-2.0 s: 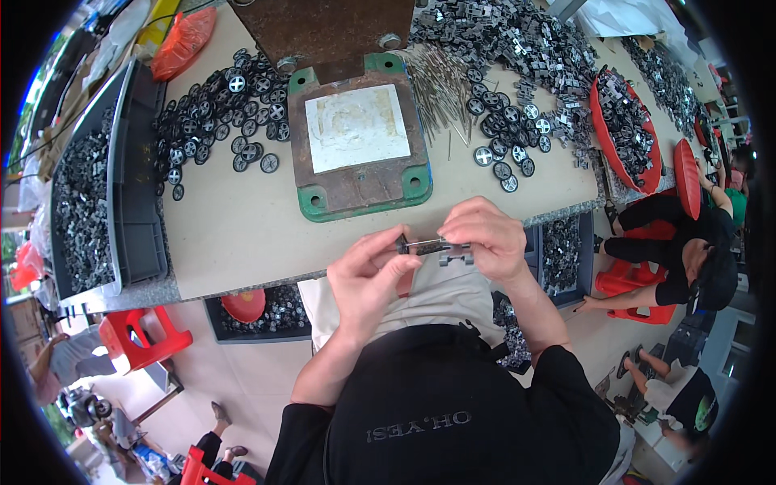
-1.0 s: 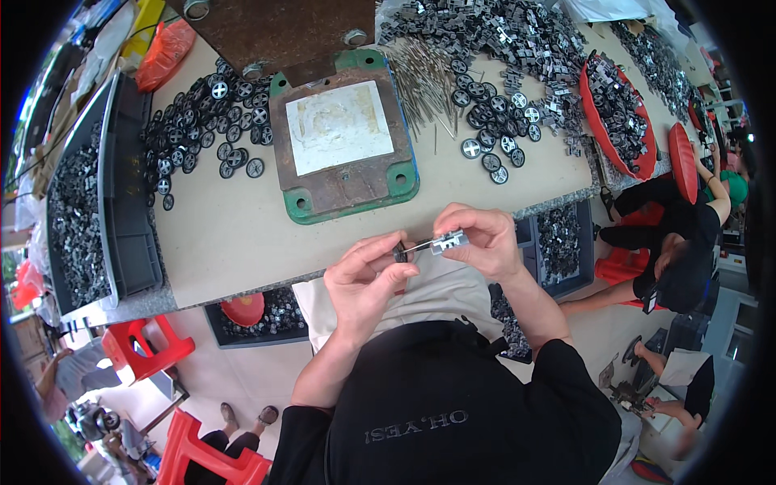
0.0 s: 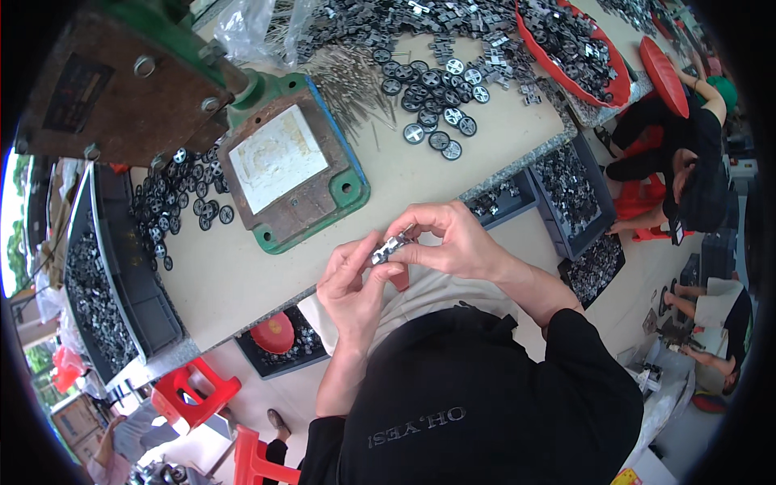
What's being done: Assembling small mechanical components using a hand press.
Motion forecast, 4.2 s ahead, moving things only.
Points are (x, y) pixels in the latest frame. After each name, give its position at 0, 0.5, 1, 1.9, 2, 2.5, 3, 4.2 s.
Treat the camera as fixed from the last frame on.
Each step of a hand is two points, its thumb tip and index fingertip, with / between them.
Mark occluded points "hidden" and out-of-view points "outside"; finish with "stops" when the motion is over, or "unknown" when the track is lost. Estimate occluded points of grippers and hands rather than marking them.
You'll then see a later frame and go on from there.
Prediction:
black spoked wheel with axle: (380, 257) (355, 247) (377, 235) (409, 212) (408, 211) (414, 205) (400, 219) (385, 240)
small metal bracket: (395, 244) (376, 246) (403, 240) (419, 222) (418, 222) (422, 218) (411, 230) (401, 246)
left hand: (389, 262)/(372, 232) (364, 258)/(366, 230) (383, 245)/(386, 220) (414, 221)/(412, 209) (414, 220)/(412, 208) (419, 214)/(417, 201) (404, 230)/(407, 217) (390, 248)/(394, 233)
right hand: (399, 256)/(391, 238) (397, 260)/(387, 248) (428, 263)/(419, 242) (551, 204)/(549, 206) (550, 199)/(547, 200) (509, 224)/(507, 226) (486, 265)/(482, 268) (490, 254)/(489, 254)

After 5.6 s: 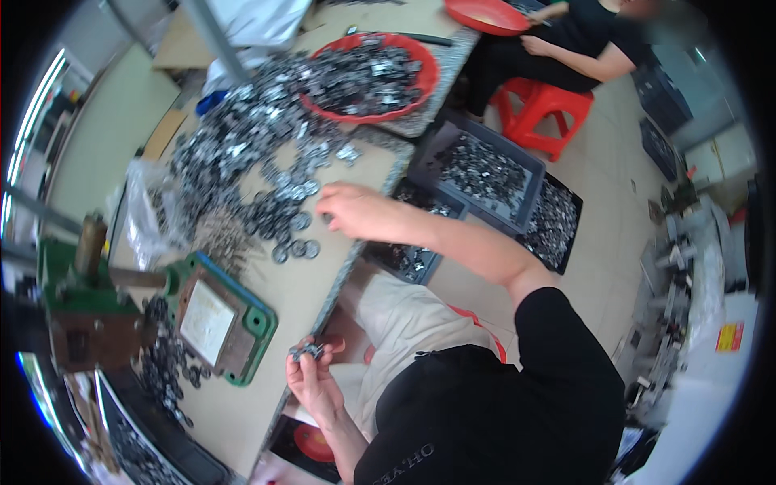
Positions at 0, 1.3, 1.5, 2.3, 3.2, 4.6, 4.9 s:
black spoked wheel with axle: (297, 352) (325, 335) (329, 331) (357, 305) (365, 311) (364, 310) (358, 316)
small metal bracket: (312, 350) (341, 337) (344, 332) (370, 311) (377, 316) (376, 316) (370, 319)
left hand: (303, 355)/(302, 343) (331, 341)/(330, 329) (335, 336)/(334, 325) (361, 313)/(361, 303) (370, 315)/(368, 308) (368, 317)/(368, 308) (363, 322)/(362, 312)
right hand: (335, 227)/(326, 212) (442, 209)/(446, 201) (438, 212)/(440, 205) (549, 264)/(548, 267) (528, 275)/(527, 277) (484, 280)/(486, 273) (480, 212)/(480, 208)

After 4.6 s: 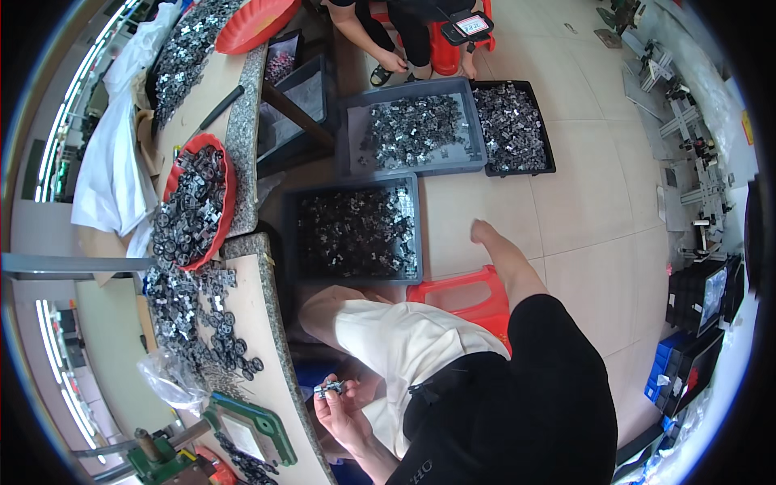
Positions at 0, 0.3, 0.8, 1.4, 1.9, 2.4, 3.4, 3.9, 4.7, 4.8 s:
black spoked wheel with axle: (321, 389) (321, 394) (339, 365) (350, 368) (347, 368) (335, 378) (337, 388) (337, 394) (319, 419) (312, 428)
small metal bracket: (335, 387) (334, 390) (352, 364) (358, 359) (354, 359) (340, 375) (329, 389) (327, 396) (313, 423) (309, 434)
black spoked wheel: hidden hidden (366, 293) (359, 348) (353, 344) (334, 364) (317, 390) (314, 397) (304, 425) (300, 437)
left hand: (326, 394)/(326, 384) (327, 397)/(325, 387) (346, 368)/(341, 358) (356, 367)/(350, 358) (354, 365)/(347, 357) (339, 380)/(336, 372) (332, 393)/(329, 388) (330, 400)/(325, 394) (317, 426)/(308, 422) (313, 435)/(303, 432)
right hand: (474, 237)/(474, 227) (422, 182)/(421, 178) (374, 301)/(357, 291) (368, 354)/(348, 343) (368, 351)/(353, 339) (351, 383)/(339, 369) (348, 386)/(342, 376) unknown

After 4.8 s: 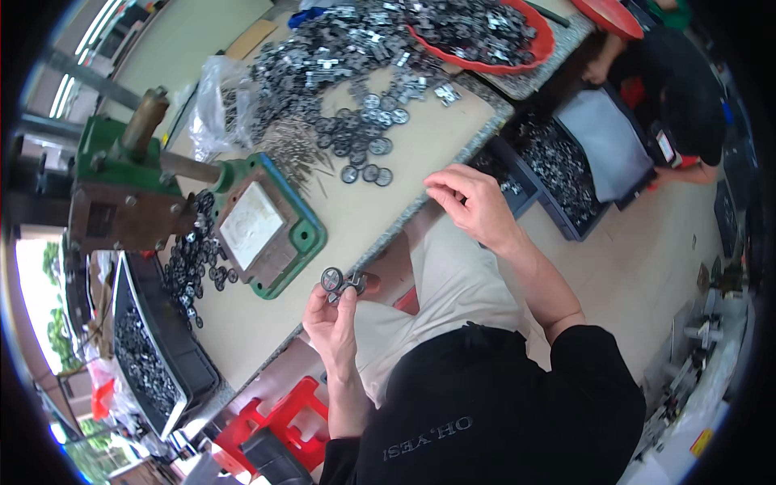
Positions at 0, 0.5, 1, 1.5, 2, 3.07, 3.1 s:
black spoked wheel with axle: (358, 283) (310, 276) (342, 264) (330, 269) (247, 225) (246, 215) (245, 215)
small metal bracket: (346, 285) (293, 276) (326, 260) (317, 271) (239, 226) (235, 217) (235, 217)
black spoked wheel: (332, 279) (279, 271) (311, 254) (302, 265) (230, 222) (226, 216) (226, 216)
left hand: (350, 289)/(342, 277) (297, 278)/(294, 270) (330, 266)/(325, 252) (318, 273)/(311, 263) (246, 230)/(236, 228) (243, 221)/(237, 220) (242, 222)/(237, 221)
right hand: (438, 191)/(435, 184) (505, 221)/(504, 213) (581, 250)/(580, 250) (483, 240)/(478, 238) (409, 206)/(405, 200) (315, 193)/(313, 188) (325, 196)/(322, 191)

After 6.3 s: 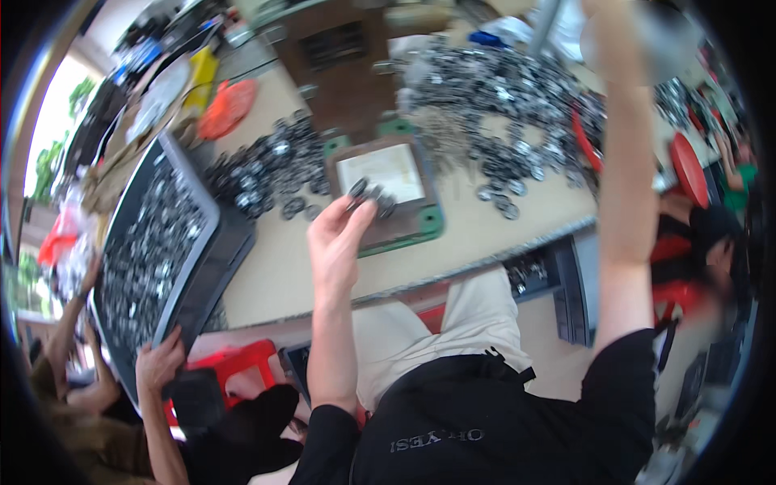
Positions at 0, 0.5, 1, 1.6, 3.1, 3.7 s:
black spoked wheel with axle: (384, 206) (505, 231) hidden hidden hidden hidden
small metal bracket: (372, 196) (502, 226) hidden hidden hidden hidden
black spoked wheel: (359, 188) (501, 222) hidden hidden hidden hidden
black spoked wheel: hidden hidden hidden hidden (307, 245) (328, 268)
left hand: (367, 204)/(368, 196) (451, 265)/(454, 253) (328, 264)/(328, 254) (295, 251)/(295, 246) (307, 243)/(306, 228) (314, 271)/(328, 245)
right hand: outside (495, 250)/(501, 211) (539, 166)/(550, 150) (533, 180)/(528, 141) (491, 206)/(488, 197) (474, 140)/(469, 131)

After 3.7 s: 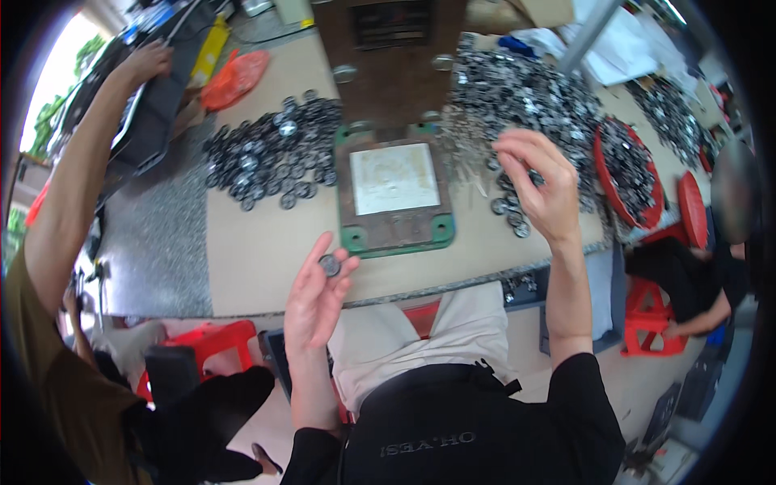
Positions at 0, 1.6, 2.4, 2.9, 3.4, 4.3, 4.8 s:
black spoked wheel: (329, 264) hidden (420, 276) (419, 280) (423, 275) stops
thin metal axle pin: hidden hidden hidden (470, 198) (457, 233) (442, 274) hidden
right hand: (507, 156)/(505, 145) (566, 181)/(563, 174) (541, 140)/(547, 133) (477, 193)/(482, 193) (468, 237)/(468, 231) (450, 275)/(454, 265) (505, 227)/(502, 216)

